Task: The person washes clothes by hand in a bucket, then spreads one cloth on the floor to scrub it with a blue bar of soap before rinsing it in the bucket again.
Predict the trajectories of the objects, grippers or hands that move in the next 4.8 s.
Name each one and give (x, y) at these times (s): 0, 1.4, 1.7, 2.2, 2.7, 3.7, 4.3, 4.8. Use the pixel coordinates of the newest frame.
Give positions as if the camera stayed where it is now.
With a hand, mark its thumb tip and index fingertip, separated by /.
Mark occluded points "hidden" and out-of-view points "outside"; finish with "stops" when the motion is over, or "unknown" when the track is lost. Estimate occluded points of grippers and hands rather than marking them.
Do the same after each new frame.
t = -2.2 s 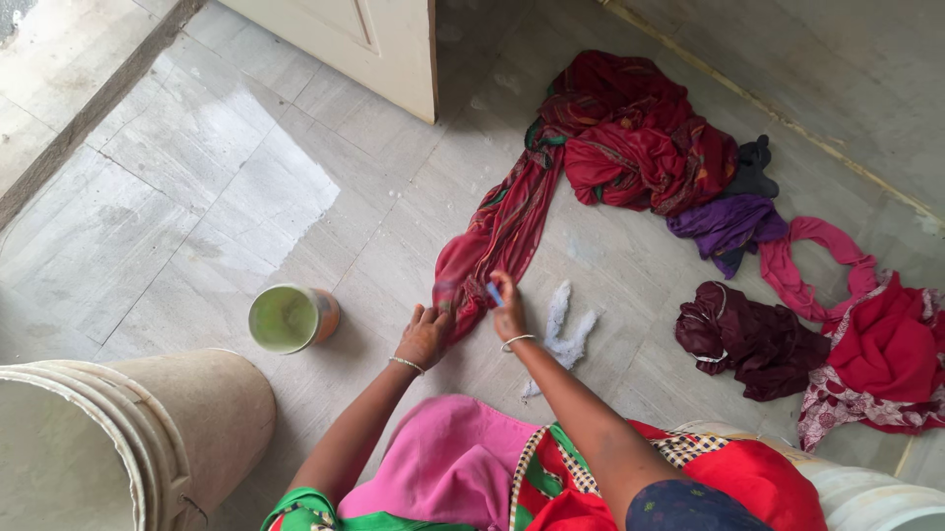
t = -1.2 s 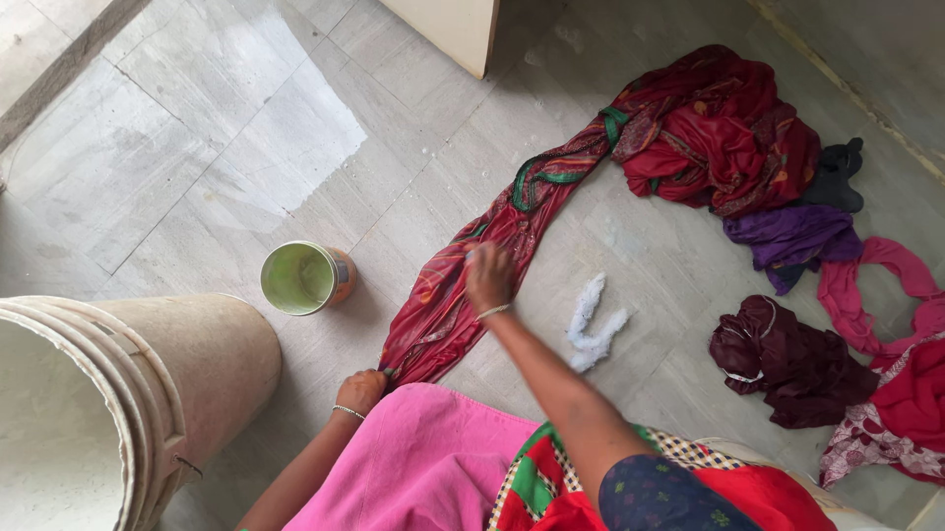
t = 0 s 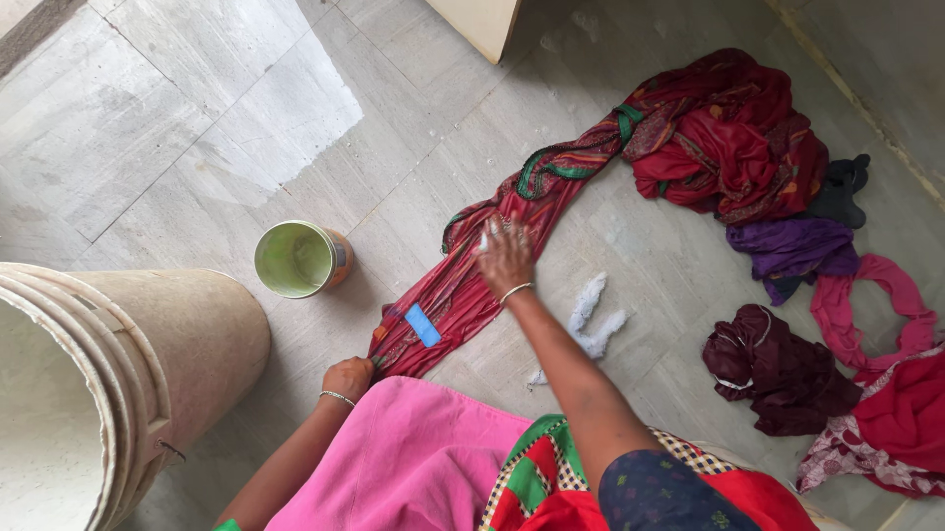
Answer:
long red patterned cloth with green border: (583, 165) (600, 168) (594, 163) (602, 162) (593, 155) (584, 204) (565, 216) (559, 209)
blue soap bar: (422, 324) (422, 324) (422, 324) (422, 324) (409, 331) (521, 205) (423, 286) (410, 293)
left hand: (362, 372)/(362, 374) (337, 378)/(342, 379) (336, 378)/(340, 376) (340, 377)/(344, 373) (419, 371)/(391, 299) (267, 423)/(271, 421) (270, 421)/(272, 417) (346, 372)/(341, 363)
right hand: (473, 257)/(482, 225) (540, 192)/(562, 167) (377, 352)/(376, 310) (530, 204)/(546, 182) (417, 347)/(413, 312) (521, 219)/(522, 201) (432, 301)/(416, 286) (517, 244)/(517, 228)

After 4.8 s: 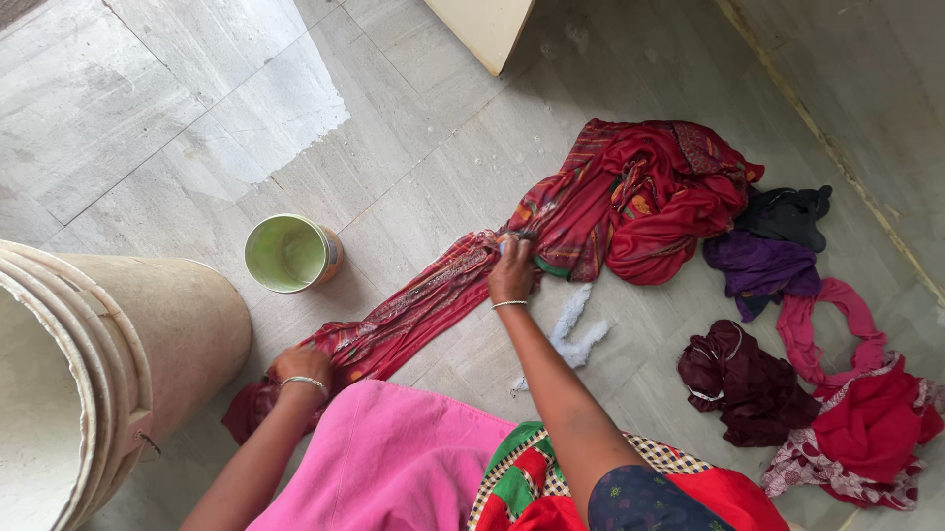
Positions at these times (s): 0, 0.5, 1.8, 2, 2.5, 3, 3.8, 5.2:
long red patterned cloth with green border: (546, 221) (509, 261) (545, 208) (538, 201) (537, 196) (573, 219) (546, 221) (553, 234)
blue soap bar: (403, 293) (391, 301) hidden hidden (646, 205) (585, 218) (464, 243) (533, 208)
left hand: (321, 372)/(316, 363) (415, 323)/(402, 270) (295, 351)/(297, 334) (321, 362)/(297, 316) (315, 345)/(303, 319) (328, 368)/(326, 335) (331, 379)/(330, 345) (329, 385)/(327, 350)
right hand: (503, 253)/(505, 237) (382, 297)/(382, 287) (875, 155)/(876, 135) (655, 212)/(654, 208) (674, 153)/(669, 156) unknown

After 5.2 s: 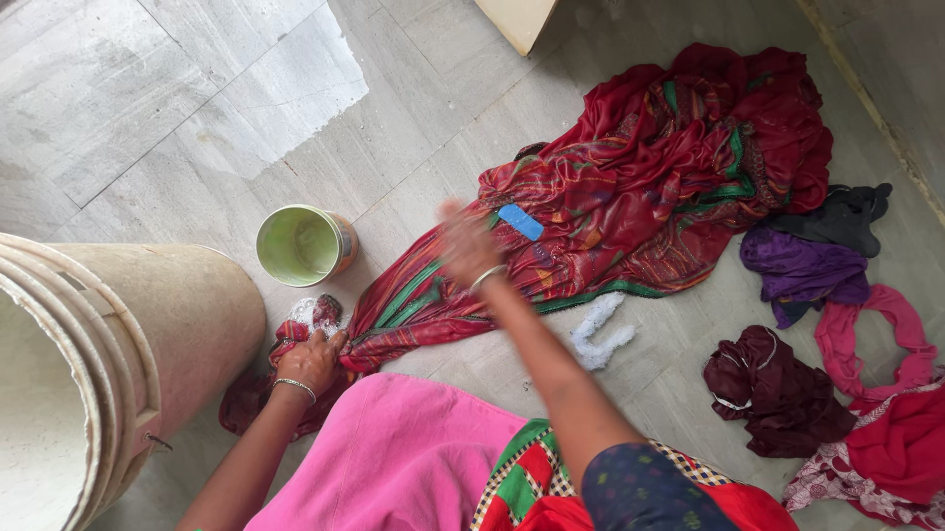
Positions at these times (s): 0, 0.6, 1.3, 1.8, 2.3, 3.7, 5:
long red patterned cloth with green border: (576, 221) (584, 226) (576, 225) (579, 218) (584, 218) (553, 228) (546, 235)
blue soap bar: (520, 221) (520, 221) (520, 221) (627, 212) (571, 275) (419, 314) hidden
left hand: (344, 367)/(341, 332) (343, 367)/(342, 330) (343, 364)/(342, 331) (348, 367)/(342, 331) (410, 318)/(431, 288) (309, 371)/(311, 374) (308, 372)/(310, 375)
right hand: (443, 248)/(446, 211) (380, 309)/(379, 271) (410, 298)/(431, 262) (606, 212)/(634, 199) (552, 268)/(562, 267) (402, 294)/(402, 292) (499, 227)/(516, 197)

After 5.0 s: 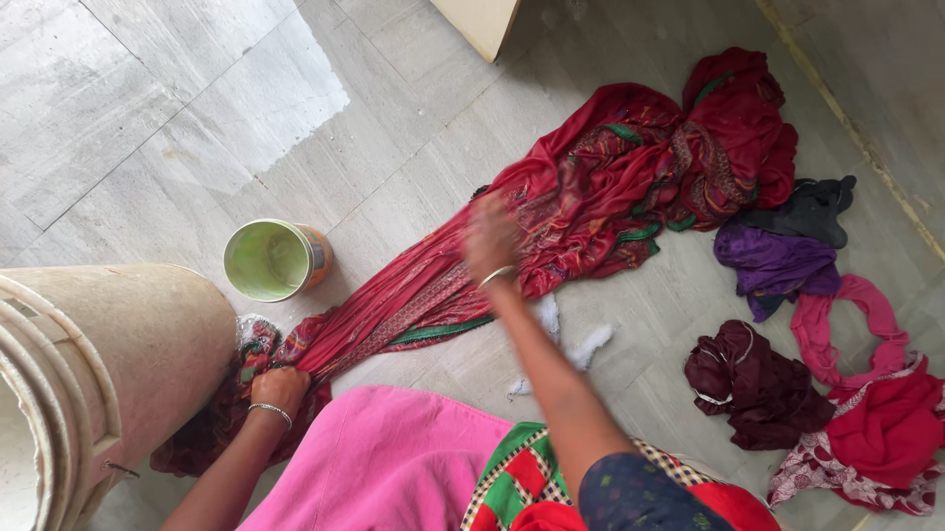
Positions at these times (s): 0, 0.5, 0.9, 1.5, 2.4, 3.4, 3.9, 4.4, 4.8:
long red patterned cloth with green border: (524, 236) (511, 236) (520, 228) (529, 233) (529, 234) (450, 270) (413, 260) (458, 290) (426, 259)
blue soap bar: hidden (535, 185) hidden hidden (628, 179) (617, 229) (611, 253) outside outside
left hand: (292, 385)/(294, 388) (291, 384)/(291, 388) (292, 381)/(293, 384) (292, 382)/(295, 385) (297, 378)/(298, 381) (366, 285)/(362, 259) (175, 317)/(187, 261) (56, 342)/(91, 275) (71, 314)/(123, 260)
right hand: (476, 230)/(492, 200) (513, 194)/(524, 171) (410, 276)/(418, 245) (608, 190)/(625, 167) (610, 194)/(612, 167) (473, 234)/(503, 207) (645, 230)/(640, 222) outside (513, 258)/(517, 242)

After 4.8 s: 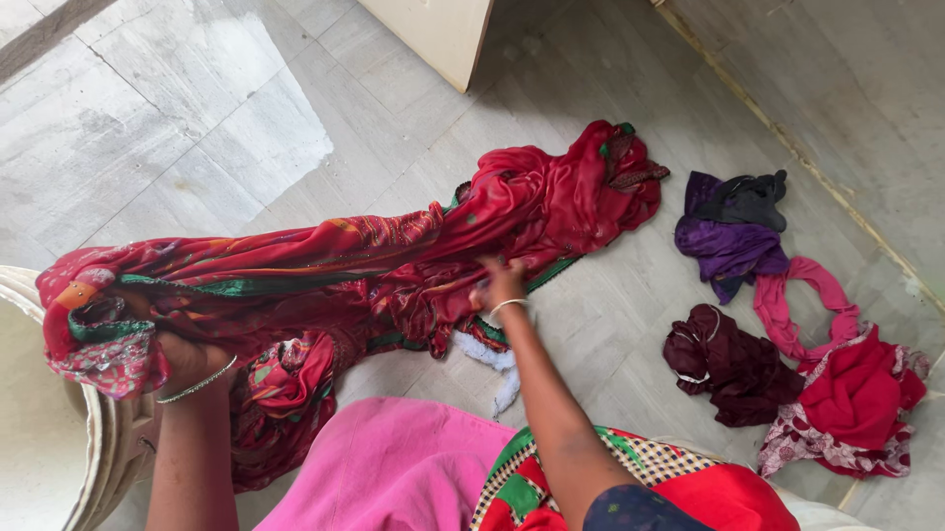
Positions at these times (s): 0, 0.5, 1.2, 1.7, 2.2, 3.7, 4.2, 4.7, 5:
long red patterned cloth with green border: (413, 265) (428, 268) (467, 240) (464, 252) (453, 286) (450, 287) (485, 282) (511, 282) (480, 264)
blue soap bar: (816, 136) (728, 183) hidden hidden hidden (533, 251) (532, 258) (530, 265) (529, 268)
small twisted white cloth: (498, 363) (498, 363) (508, 346) (589, 326) stops
left hand: (123, 291)/(164, 252) (173, 300)/(203, 275) (332, 313)/(332, 287) (345, 360)/(360, 352) (287, 399)/(290, 403) (289, 400)/(300, 399) (355, 361)/(361, 336) (323, 368)/(325, 348) (264, 398)/(254, 387)
right hand: (490, 275)/(492, 261) (768, 132)/(787, 117) (526, 298)/(541, 281) (477, 242)/(484, 225) (470, 261)/(472, 239) (466, 255)/(473, 221) (530, 276)/(538, 249) (531, 282)/(542, 253) (520, 272)/(517, 255)

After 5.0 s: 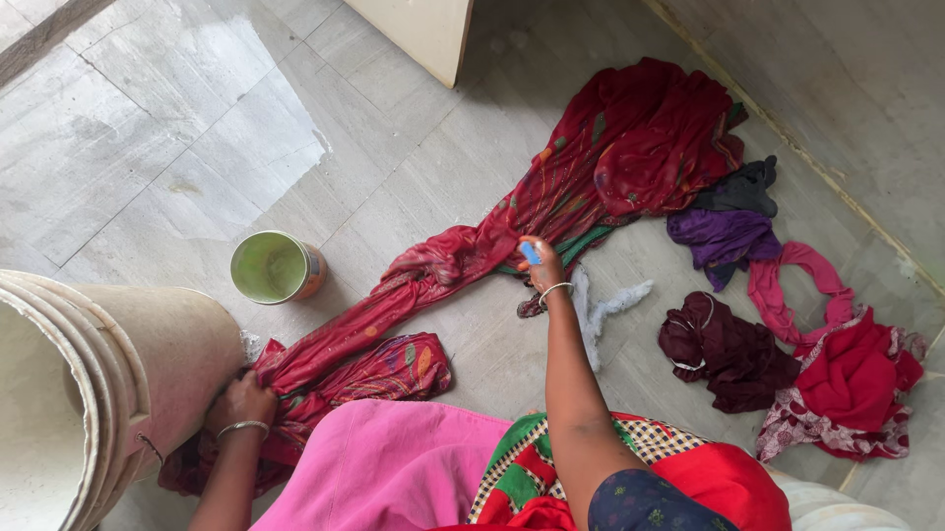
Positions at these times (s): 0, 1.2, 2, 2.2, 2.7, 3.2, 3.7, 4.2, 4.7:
long red patterned cloth with green border: (480, 251) (499, 235) (481, 258) (483, 253) (487, 242) (481, 257) (487, 266) (489, 249) (468, 253)
blue soap bar: (530, 254) hidden hidden hidden (500, 243) (500, 243) (486, 267) (471, 291) (480, 267)
left hand: (269, 387)/(259, 375) (325, 367)/(309, 368) (319, 398)/(302, 397) (318, 396)/(301, 396) (318, 396)/(297, 396) (318, 399)/(299, 398) (322, 395)/(302, 396) (411, 345)/(367, 273) (354, 331)/(353, 326)
right hand: (520, 258)/(518, 241) (685, 168)/(680, 165) (513, 227)/(524, 207) (529, 222)/(541, 204) (422, 264)/(428, 231) (342, 336)/(362, 283) (507, 233)/(525, 209) (466, 296)/(487, 272) (479, 257)/(492, 260)

